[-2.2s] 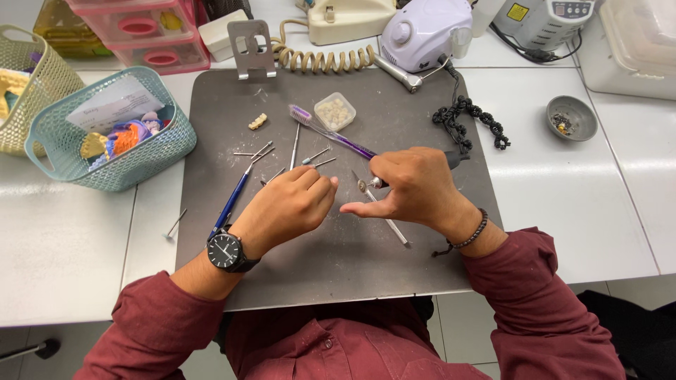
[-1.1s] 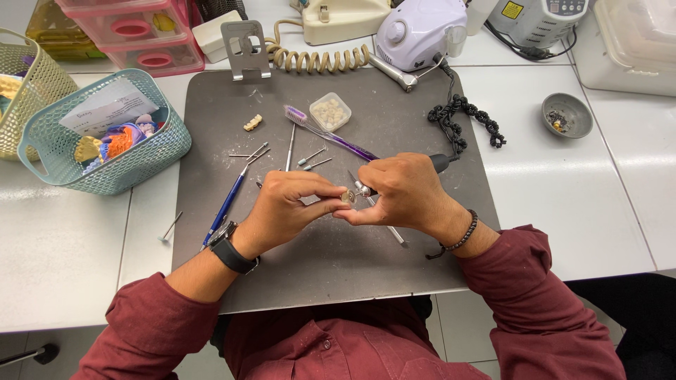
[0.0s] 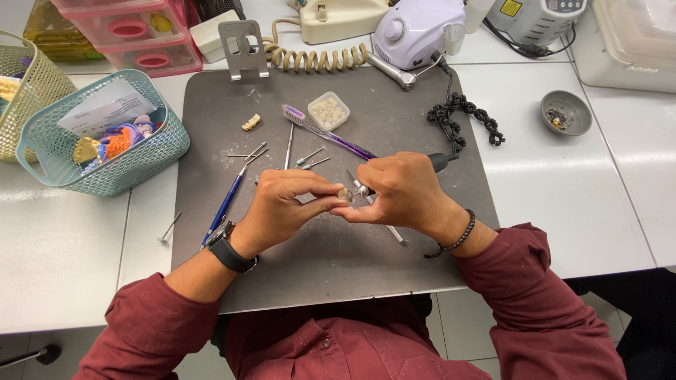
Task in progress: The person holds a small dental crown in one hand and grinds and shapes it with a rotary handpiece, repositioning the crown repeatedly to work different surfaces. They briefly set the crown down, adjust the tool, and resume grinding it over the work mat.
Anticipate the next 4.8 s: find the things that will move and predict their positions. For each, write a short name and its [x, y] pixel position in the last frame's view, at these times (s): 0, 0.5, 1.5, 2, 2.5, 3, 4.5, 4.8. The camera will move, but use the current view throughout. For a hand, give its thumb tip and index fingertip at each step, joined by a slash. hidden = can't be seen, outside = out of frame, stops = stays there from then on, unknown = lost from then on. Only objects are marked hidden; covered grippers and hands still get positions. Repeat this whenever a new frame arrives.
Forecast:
black rotary handpiece: [407, 174] [409, 170] [407, 112] [418, 116] [443, 84] [424, 89] [390, 112] [390, 112]
small single dental crown: [342, 194] hidden hidden [244, 151] stops
small metal cutting disc bur: [350, 195] [357, 172] [398, 78] [418, 92] [425, 40] [419, 26] [225, 137] [225, 137]
left hand: [338, 202]/[339, 188] [323, 189]/[318, 184] [251, 131]/[251, 114] [416, 138]/[412, 107] [497, 88]/[482, 88] [463, 106]/[467, 73] [208, 131]/[213, 121] [219, 131]/[222, 117]
right hand: [334, 216]/[385, 191] [345, 182]/[380, 176] [391, 117]/[399, 99] [397, 129]/[428, 105] [426, 96]/[436, 91] [410, 145]/[414, 136] outside outside

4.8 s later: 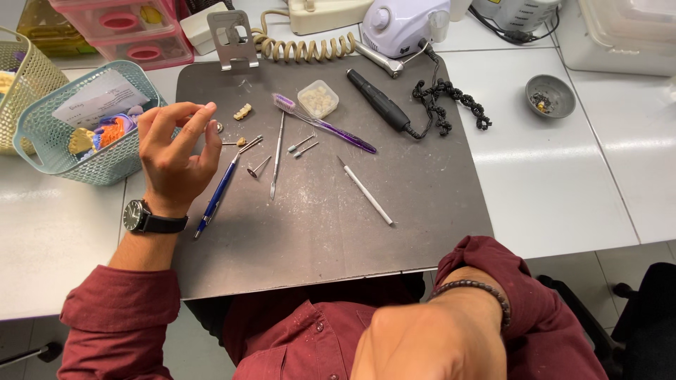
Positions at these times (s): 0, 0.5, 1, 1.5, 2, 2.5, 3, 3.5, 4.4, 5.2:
small clear plastic box of teeth: [317, 99] [317, 99] [329, 120] [334, 174] [333, 182] [336, 178] [334, 168] [331, 162] [328, 157] [330, 156]
left hand: [211, 121]/[214, 106] [212, 114]/[200, 96] [255, 116]/[250, 119] [322, 195]/[326, 149] [322, 204]/[328, 144] [326, 203]/[337, 144] [325, 194]/[329, 132] [326, 188]/[326, 127] [325, 180]/[323, 124] [329, 178]/[307, 110]
right hand: outside [323, 118]/[282, 79] [330, 143]/[322, 99] [337, 195]/[326, 153] [337, 164]/[342, 161] [347, 128]/[348, 122] [546, 379]/[528, 345] [345, 173]/[348, 160] [340, 174]/[345, 161] [343, 154]/[347, 148]

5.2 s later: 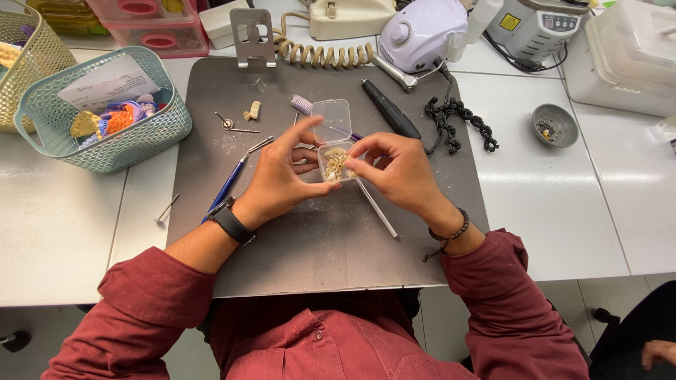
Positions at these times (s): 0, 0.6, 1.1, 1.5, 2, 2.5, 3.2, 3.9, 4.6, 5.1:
black rotary handpiece: [391, 111] [391, 111] [391, 111] [391, 111] [407, 87] [373, 128] [418, 148] [432, 175] [417, 133] [352, 139]
small clear plastic box of teeth: [337, 164] [342, 95] stops
ivory multi-tooth dental crown: hidden [405, 104] [382, 111] [353, 129] [320, 150] [324, 152] [349, 153] [357, 174] [342, 179] [333, 175]
purple toothbrush: [341, 129] [341, 129] [366, 143] [354, 137] stops
left hand: [334, 186]/[319, 116] [351, 109]/[340, 83] [358, 113]/[358, 102] [352, 101]/[372, 59] [342, 118]/[334, 105] [321, 163]/[327, 154] [337, 150]/[351, 151] [339, 170]/[352, 175] [340, 182]/[337, 177] [318, 142]/[328, 132]
right hand: [351, 163]/[355, 157] [414, 102]/[415, 101] [393, 107]/[391, 97] [348, 140]/[350, 132] [383, 97]/[408, 79] [354, 136]/[370, 128] [360, 159]/[389, 148] [371, 181]/[399, 167] [376, 138]/[398, 140] [342, 155]/[361, 133]

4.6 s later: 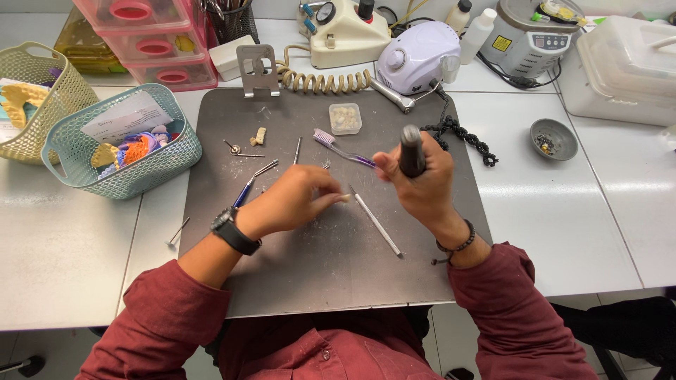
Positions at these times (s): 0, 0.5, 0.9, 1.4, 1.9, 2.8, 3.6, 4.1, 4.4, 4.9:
black rotary handpiece: [412, 154] [349, 161] [367, 144] [350, 176] [349, 177] [375, 188] [411, 135] [378, 160] [383, 169] [411, 151]
ivory multi-tooth dental crown: [345, 197] [336, 194] [336, 194] [336, 194] [336, 194] hidden [335, 193] [339, 176] [346, 180] [344, 181]
pinkish-brown grinding disc bur: hidden hidden hidden [277, 154] [277, 152] [359, 148] [413, 96] [359, 136] [377, 136] [420, 125]
left hand: [343, 201]/[341, 195] [321, 164]/[329, 153] [264, 204]/[278, 191] [265, 154]/[282, 140] [267, 154]/[286, 140] [364, 201]/[384, 174] [331, 205]/[335, 189] [334, 184]/[336, 167] [339, 195]/[339, 177] [335, 191]/[337, 177]
right hand: [377, 157]/[398, 159] [344, 175]/[362, 153] [357, 161]/[377, 142] [345, 186]/[357, 162] [345, 187]/[355, 162] [361, 211]/[363, 198] [381, 143]/[391, 152] [356, 176]/[367, 158] [355, 187]/[369, 169] [394, 148]/[397, 140]

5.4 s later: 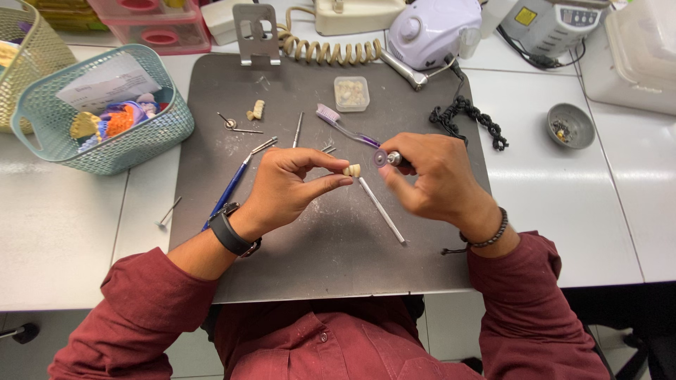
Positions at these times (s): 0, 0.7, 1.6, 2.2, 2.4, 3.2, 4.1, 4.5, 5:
black rotary handpiece: [410, 163] [424, 172] stops
ivory multi-tooth dental crown: [353, 170] [357, 181] stops
pinkish-brown grinding disc bur: [381, 158] [365, 178] stops
left hand: [343, 182]/[344, 166] [347, 189]/[352, 176] stops
right hand: [373, 170]/[384, 155] [346, 203]/[404, 188] stops

